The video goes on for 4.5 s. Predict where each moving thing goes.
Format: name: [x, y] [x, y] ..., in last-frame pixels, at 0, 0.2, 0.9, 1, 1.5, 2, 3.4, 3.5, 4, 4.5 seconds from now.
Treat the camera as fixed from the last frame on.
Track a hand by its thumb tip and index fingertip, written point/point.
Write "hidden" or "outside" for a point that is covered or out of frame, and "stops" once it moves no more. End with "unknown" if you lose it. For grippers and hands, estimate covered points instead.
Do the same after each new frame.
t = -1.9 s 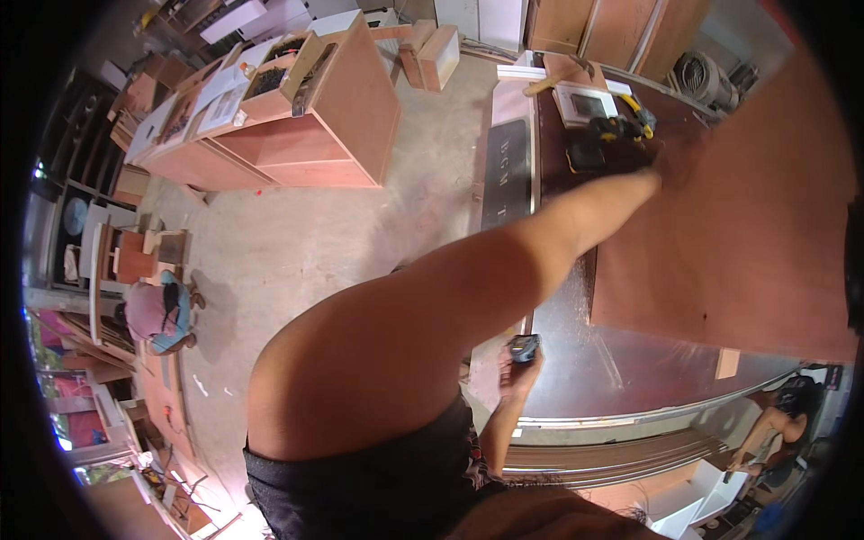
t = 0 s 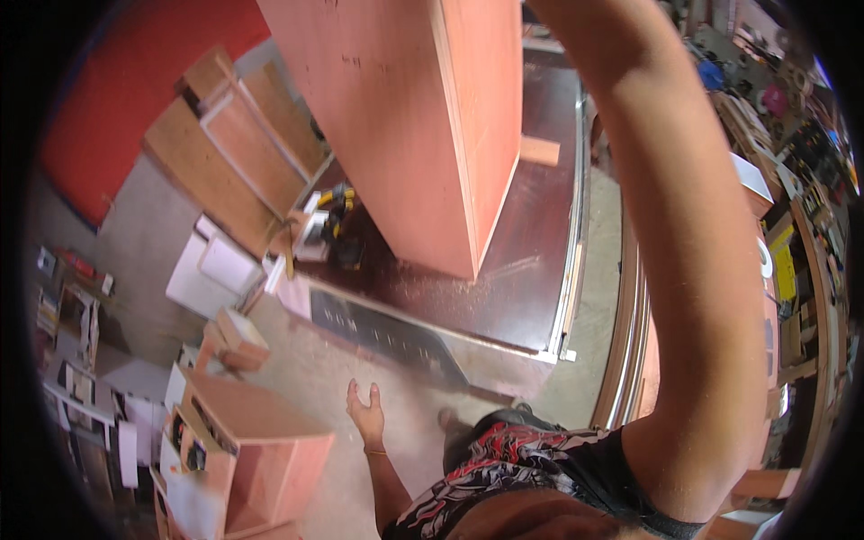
large plywood cabinet with shelves: [425, 121] [435, 172] [433, 175] [428, 175] [449, 167] [649, 147] [590, 275] [602, 273] [598, 249] [595, 287]
left hand: [373, 386]/[352, 380] [393, 400]/[378, 398] [441, 365]/[426, 362] [450, 368]/[435, 366] [499, 332]/[499, 328] [549, 235]/[575, 215] [547, 294]/[555, 293] [520, 289]/[519, 290] [523, 207]/[506, 215] [501, 241]/[490, 247]
right hand: outside [376, 11]/outside [511, 174]/[524, 160] [514, 169]/[525, 156] [606, 67]/[614, 59] [770, 136]/[771, 137] [739, 340]/[738, 347] [736, 343]/[736, 352] [721, 343]/[720, 347] [722, 358]/[721, 361]

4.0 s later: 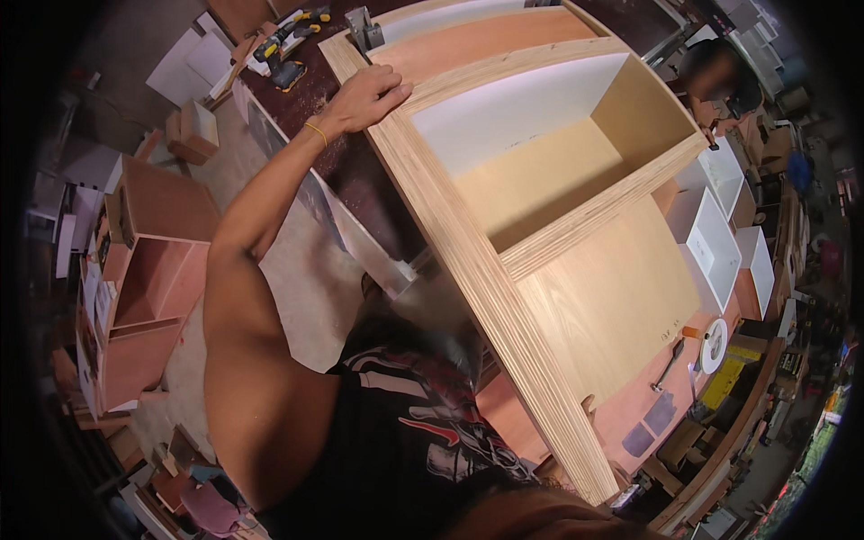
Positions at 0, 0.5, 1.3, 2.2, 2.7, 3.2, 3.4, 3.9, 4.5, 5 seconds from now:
large plywood cabinet with shelves: [520, 196] [474, 238] [439, 154] [478, 109] stops
left hand: [405, 90]/[386, 93] [339, 118]/[338, 121] [266, 49]/[264, 52] [331, 156]/[331, 148] [273, 335]/[264, 333] [278, 211]/[281, 212] [271, 211]/[265, 218] [350, 252]/[349, 251] [454, 328]/[450, 323] [550, 403]/[551, 395]
right hand: [590, 401]/[591, 401] [578, 416]/[580, 415] [556, 306]/[556, 321] [500, 356]/[498, 358] [499, 350]/[499, 352] [402, 298]/[410, 303] [375, 305]/[382, 310] [363, 398]/[361, 399] [391, 414]/[388, 414] [480, 442]/[472, 445]

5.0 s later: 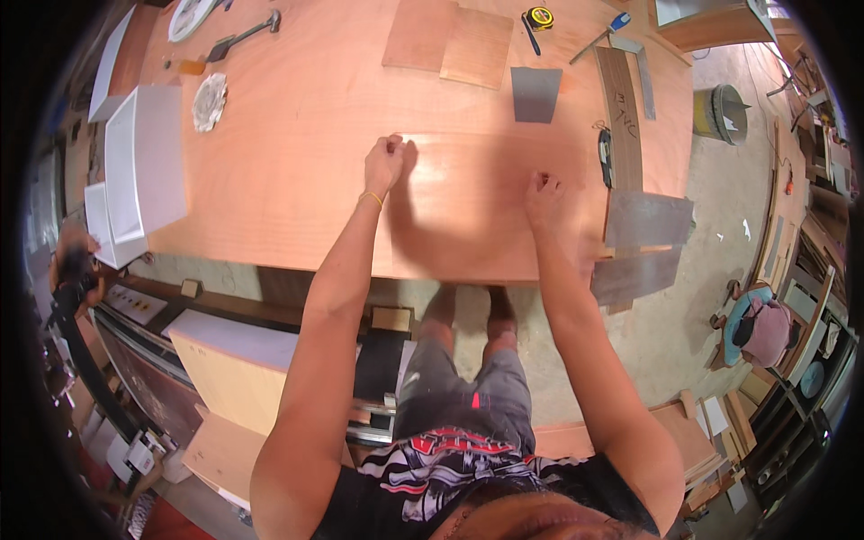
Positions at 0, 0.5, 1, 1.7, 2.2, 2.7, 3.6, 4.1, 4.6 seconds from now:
small reddish plywood panel: [419, 32] [419, 32] [424, 28] [399, 76] [346, 159] [475, 238] [461, 228] stops
left hand: [404, 144]/[396, 145] [422, 58]/[367, 55] [431, 62]/[398, 65] [396, 92]/[379, 95] [355, 182]/[343, 186] [494, 265]/[486, 268] [322, 103]/[298, 99] stops
right hand: [535, 179]/[547, 180] [531, 179]/[540, 185] [527, 174]/[536, 184] [470, 122]/[477, 108] [453, 101]/[456, 79] [554, 194]/[558, 189] [415, 30]/[422, 31] outside outside

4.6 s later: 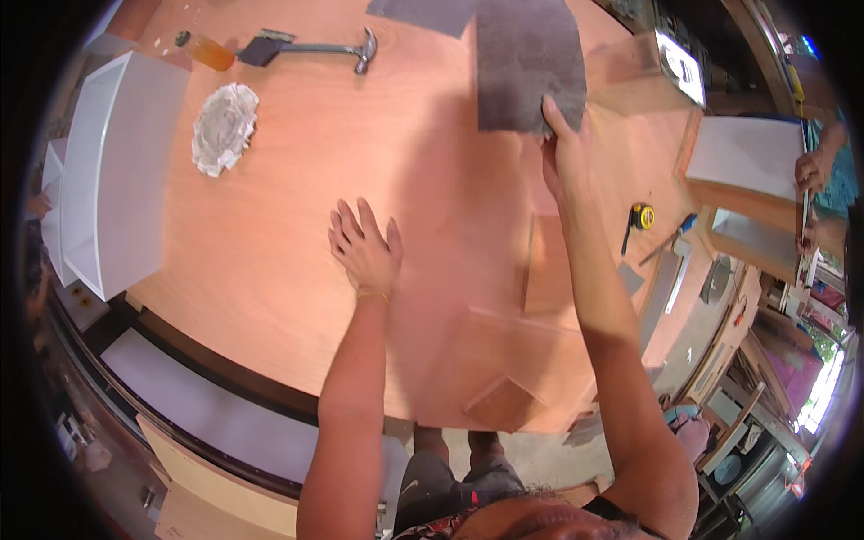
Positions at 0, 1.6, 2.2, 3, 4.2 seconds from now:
white laminate sheet with grey back: [529, 67] [521, 428] [502, 417] [515, 408] [514, 416]
left hand: [390, 223]/[359, 200] [505, 410]/[494, 409] [479, 396]/[470, 395] [472, 403]/[465, 405] [480, 404]/[473, 408]
right hand: [549, 104]/[557, 88] [544, 384]/[541, 373] [528, 370]/[525, 355] [539, 388]/[537, 380] [540, 389]/[540, 383]

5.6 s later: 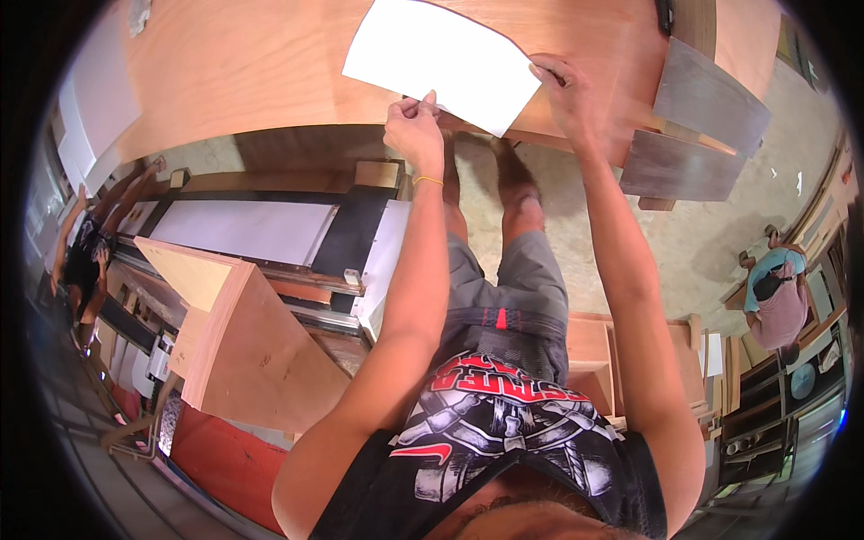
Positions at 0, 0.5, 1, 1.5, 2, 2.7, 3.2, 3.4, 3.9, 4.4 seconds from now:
white laminate sheet with grey back: [443, 65] [447, 65] [450, 67] [451, 67] [451, 64] [450, 61] [462, 60] [451, 63] stops
left hand: [431, 94]/[421, 101] [435, 95]/[425, 102] [441, 97]/[431, 104] [442, 97]/[432, 104] [442, 97]/[433, 103] [446, 93]/[440, 104] [420, 76]/[416, 92] [407, 72]/[402, 87] [394, 69]/[386, 81] [405, 58]/[374, 37]
right hand: [537, 68]/[535, 60] [541, 71]/[536, 60] [549, 74]/[542, 63] [552, 75]/[546, 65] [549, 74]/[545, 64] [492, 39]/[503, 26] [501, 41]/[510, 28] [472, 28]/[483, 16] [435, 9]/[446, 4] [464, 18]/outside

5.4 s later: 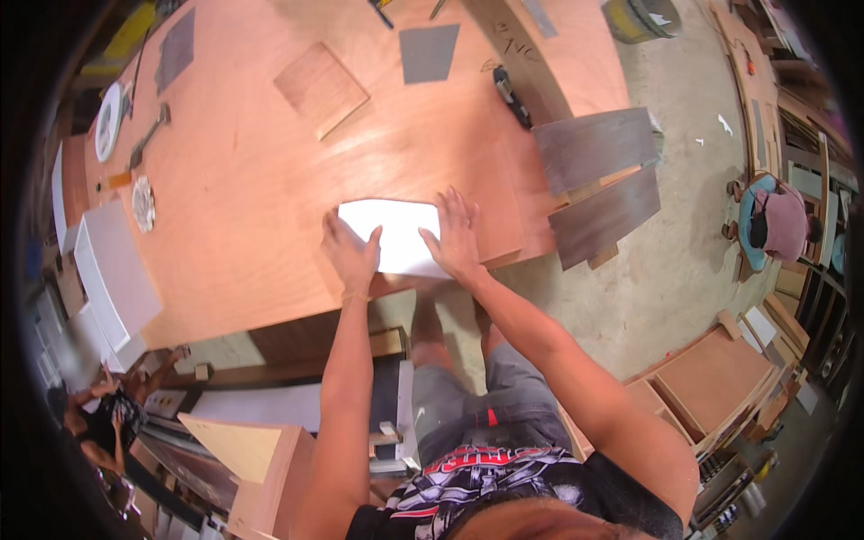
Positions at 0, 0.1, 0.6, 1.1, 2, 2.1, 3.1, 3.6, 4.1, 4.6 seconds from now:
small reddish plywood panel: hidden hidden [427, 299] [428, 302] [398, 268] [397, 269] hidden hidden hidden hidden
white laminate sheet with grey back: [397, 238] [398, 236] [437, 317] [418, 307] [393, 293] [396, 294] [436, 262] [475, 255] [393, 196] [382, 189]
metal try square: [539, 16] [539, 16] [539, 16] [539, 16] [539, 16] [539, 16] hidden hidden [597, 286] [566, 343]
left hand: [374, 228]/[334, 211] [364, 225]/[333, 213] [377, 331]/[365, 332] [380, 347]/[381, 321] [410, 332]/[412, 324] [416, 331]/[417, 322] [422, 303]/[420, 297] [430, 254]/[435, 241] [359, 181]/[356, 148] [406, 155]/[391, 109]
right hand: [424, 232]/[435, 201] [435, 228]/[447, 203] [490, 298]/[486, 277] [486, 308]/[479, 282] [534, 100]/[539, 98] [542, 96]/[549, 96] [535, 24]/[549, 30] [624, 56]/[618, 51] [536, 323]/[540, 314] [520, 381]/[519, 380]

